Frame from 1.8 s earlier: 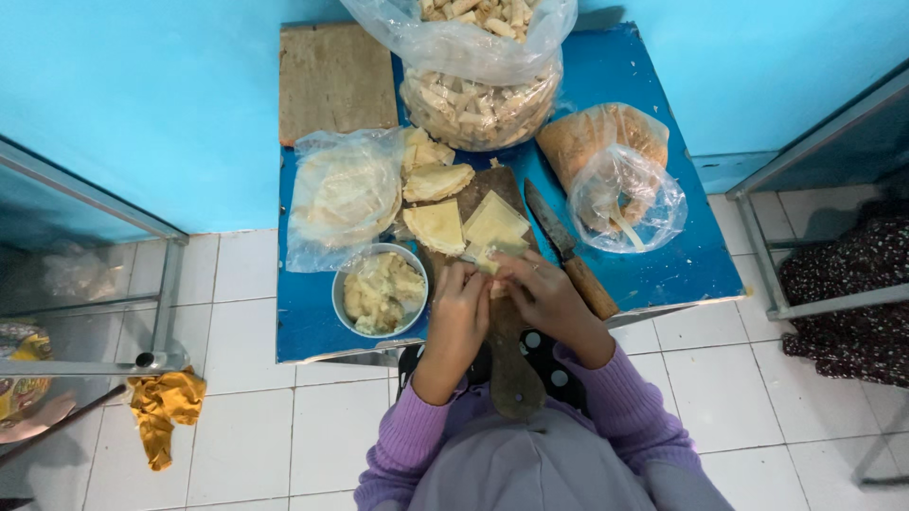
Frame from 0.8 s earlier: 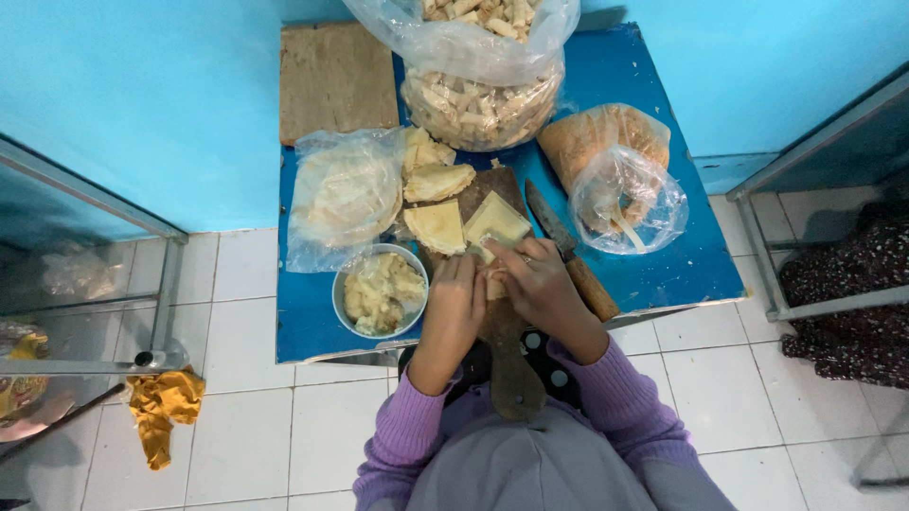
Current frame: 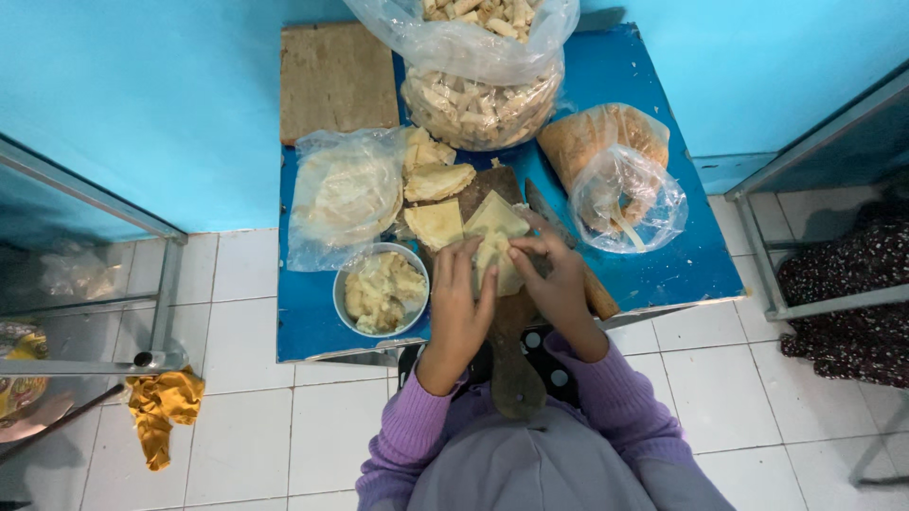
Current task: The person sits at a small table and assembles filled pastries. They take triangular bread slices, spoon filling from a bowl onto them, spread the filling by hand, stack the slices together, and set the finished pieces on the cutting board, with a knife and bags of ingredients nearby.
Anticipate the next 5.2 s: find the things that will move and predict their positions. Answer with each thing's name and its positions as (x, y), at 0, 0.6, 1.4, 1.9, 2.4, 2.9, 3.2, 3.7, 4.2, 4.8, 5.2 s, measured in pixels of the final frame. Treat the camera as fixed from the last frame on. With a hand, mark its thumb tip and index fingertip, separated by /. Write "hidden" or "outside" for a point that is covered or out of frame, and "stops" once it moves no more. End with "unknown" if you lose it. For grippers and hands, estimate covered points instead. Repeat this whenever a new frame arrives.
white plastic spoon: (623, 224) (588, 156) (551, 87) (565, 82) (580, 102) (448, 135) (445, 111) (522, 73) (543, 104) stops
triangular pastry wrapper: (496, 244) (602, 249) hidden hidden hidden hidden hidden hidden hidden hidden hidden
triangular pastry wrapper: (504, 278) (504, 278) (504, 278) (504, 278) (443, 102) (419, 118) (429, 107) (446, 108) (422, 121) (393, 144) (365, 153)
left hand: (493, 267)/(480, 237) (555, 281)/(536, 241) (438, 142)/(421, 129) (436, 140)/(426, 129) (433, 142)/(429, 139) (414, 156)/(405, 143) (419, 145)/(412, 136) (426, 147)/(428, 138) (418, 165)/(418, 152) (402, 196)/(406, 178) (384, 206)/(385, 177)
right hand: (512, 252)/(523, 220) (611, 256)/(606, 192) (554, 107)/(564, 87) (566, 94)/(574, 70) (613, 119)/(632, 97) (486, 150)/(491, 126) (491, 146)/(494, 123) (560, 112)/(572, 94) (495, 147)/(502, 109) (434, 183)/(439, 125) (412, 207)/(404, 154)

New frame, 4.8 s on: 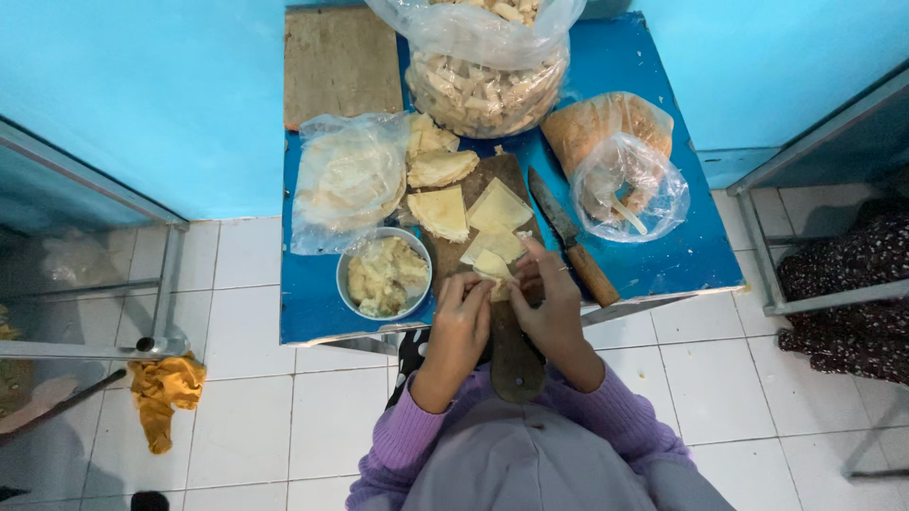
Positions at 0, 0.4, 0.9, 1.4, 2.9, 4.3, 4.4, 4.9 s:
triangular pastry wrapper: (494, 274) (479, 288) (477, 301) (482, 301) (495, 281) (485, 263) (486, 260) (500, 266)
left hand: (485, 298)/(489, 282) (474, 315)/(478, 292) (473, 330)/(476, 315) (476, 327)/(477, 310) (487, 309)/(490, 297) (474, 277)/(473, 240) (477, 272)/(474, 237) (507, 279)/(486, 238)
right hand: (512, 283)/(523, 238) (494, 309)/(496, 271) (489, 327)/(502, 286) (500, 324)/(508, 280) (508, 300)/(502, 266) (493, 268)/(484, 236) (493, 257)/(487, 225) (516, 281)/(510, 233)

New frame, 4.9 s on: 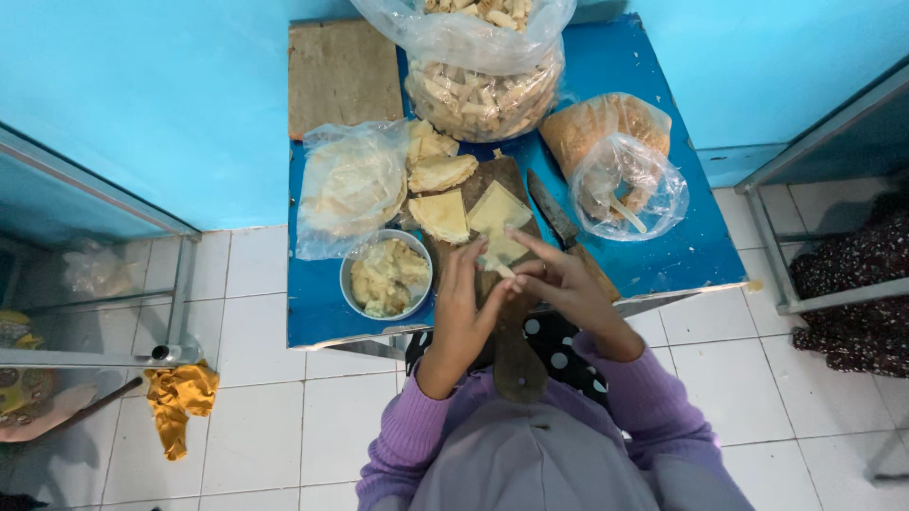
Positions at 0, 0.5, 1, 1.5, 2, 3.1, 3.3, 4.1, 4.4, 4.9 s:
white plastic spoon: (626, 213) (626, 213) (626, 213) (610, 226) (632, 249) (614, 272) (626, 322) (408, 426) (450, 409) (722, 337)
triangular pastry wrapper: (500, 267) (530, 10) hidden hidden hidden hidden hidden hidden hidden hidden
triangular pastry wrapper: (504, 248) (504, 248) (504, 248) (474, 264) (435, 326) (339, 393) (352, 402) (394, 410) (420, 417) (461, 431)
left hand: (507, 281)/(483, 238) (507, 286)/(482, 242) (486, 264)/(470, 260) (464, 260)/(447, 249) (439, 320)/(417, 293) (367, 358)/(347, 325) (372, 358)/(355, 330) (398, 362)/(364, 323) (412, 366)/(381, 326) (437, 382)/(430, 349)
right hand: (518, 283)/(510, 233) (589, 121)/(649, 22) (623, 226)/(644, 195) (608, 219)/(627, 190) (681, 252)/(715, 225) (673, 263)/(708, 243) (694, 302)/(733, 289) (522, 377)/(534, 367) (539, 378)/(560, 356) (768, 332)/(817, 317)

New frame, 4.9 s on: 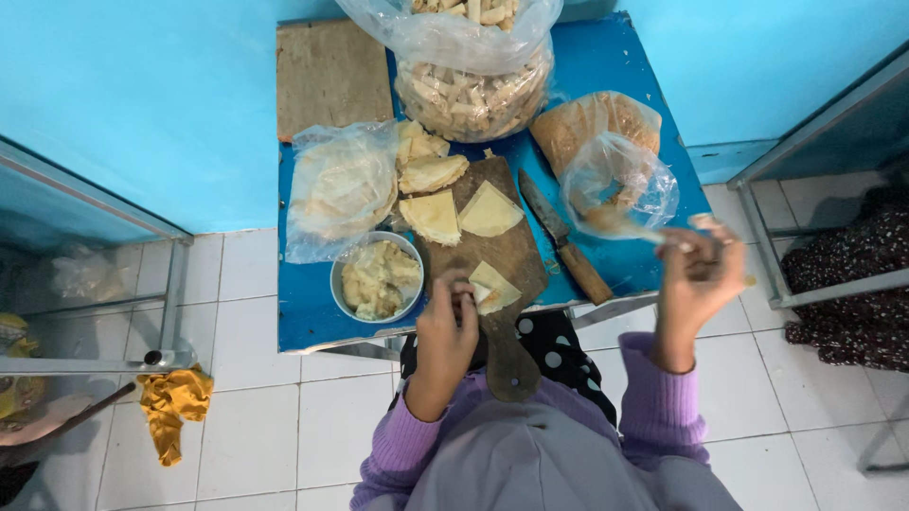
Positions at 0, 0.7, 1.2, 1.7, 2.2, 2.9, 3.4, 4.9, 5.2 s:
white plastic spoon: (632, 230) (787, 223) stops
triangular pastry wrapper: (491, 288) (566, 318) (623, 329) (636, 318) (610, 307) (601, 312) (602, 310) (654, 274) outside
left hand: (466, 296)/(460, 273) (555, 336)/(557, 325) (619, 354)/(621, 339) (632, 348)/(634, 333) (607, 340)/(606, 323) (598, 349)/(595, 329) (590, 328)/(594, 321) (639, 285)/(621, 230) (632, 225)/(617, 184)
right hand: (676, 239)/(700, 223) (585, 333)/(596, 288) (637, 345)/(663, 303) (650, 354)/(659, 308) (622, 341)/(627, 293) (610, 341)/(606, 304) (609, 321)/(605, 274) (661, 279)/(646, 201) outside

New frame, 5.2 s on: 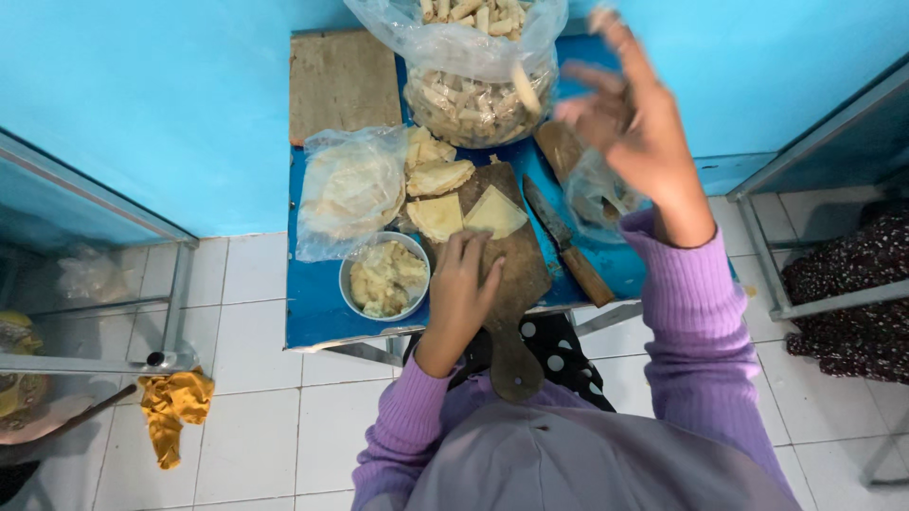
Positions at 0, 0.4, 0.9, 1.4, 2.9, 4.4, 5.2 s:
white plastic spoon: (615, 261) (615, 261) (615, 261) (615, 261) (608, 194) (608, 201) (558, 244)
triangular pastry wrapper: (496, 214) (496, 214) (496, 214) (496, 214) (498, 199) (481, 250) (474, 270)
left hand: (497, 260)/(486, 233) (498, 212)/(474, 181) (541, 196)/(516, 156) (511, 245)/(490, 210) (491, 205)/(479, 193) (463, 261)/(459, 245) (458, 282)/(452, 258)
right hand: (577, 126)/(590, 36) (598, 158)/(615, 107) (514, 120)/(499, 85) (411, 136)/(386, 116) (605, 204)/(624, 184) (619, 205)/(638, 173) (605, 244)/(609, 219)

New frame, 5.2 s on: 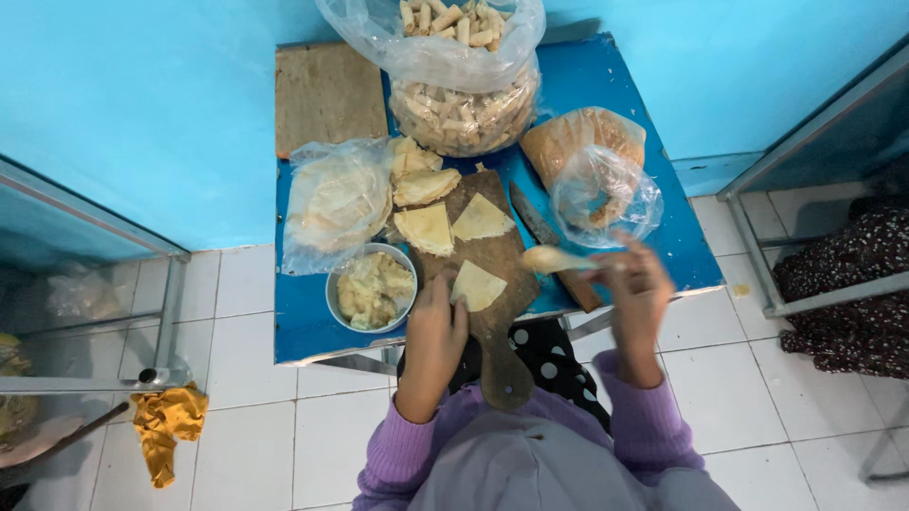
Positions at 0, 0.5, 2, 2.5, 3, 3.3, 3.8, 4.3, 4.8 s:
white plastic spoon: (564, 261) (490, 290) (635, 225) (503, 288) (549, 270) (630, 216) (599, 236) stops
left hand: (460, 300)/(454, 274) (457, 292)/(450, 273) (468, 302)/(456, 278) (462, 301)/(455, 282) (453, 300)/(456, 284) (461, 302)/(462, 291) (469, 306)/(470, 291) stops
right hand: (613, 262)/(617, 236) (535, 309)/(524, 297) (682, 226)/(700, 206) (534, 292)/(535, 282) (585, 292)/(580, 284) (648, 226)/(669, 198) (498, 299)/(504, 263) (488, 301)/(490, 266) (492, 314)/(482, 275)

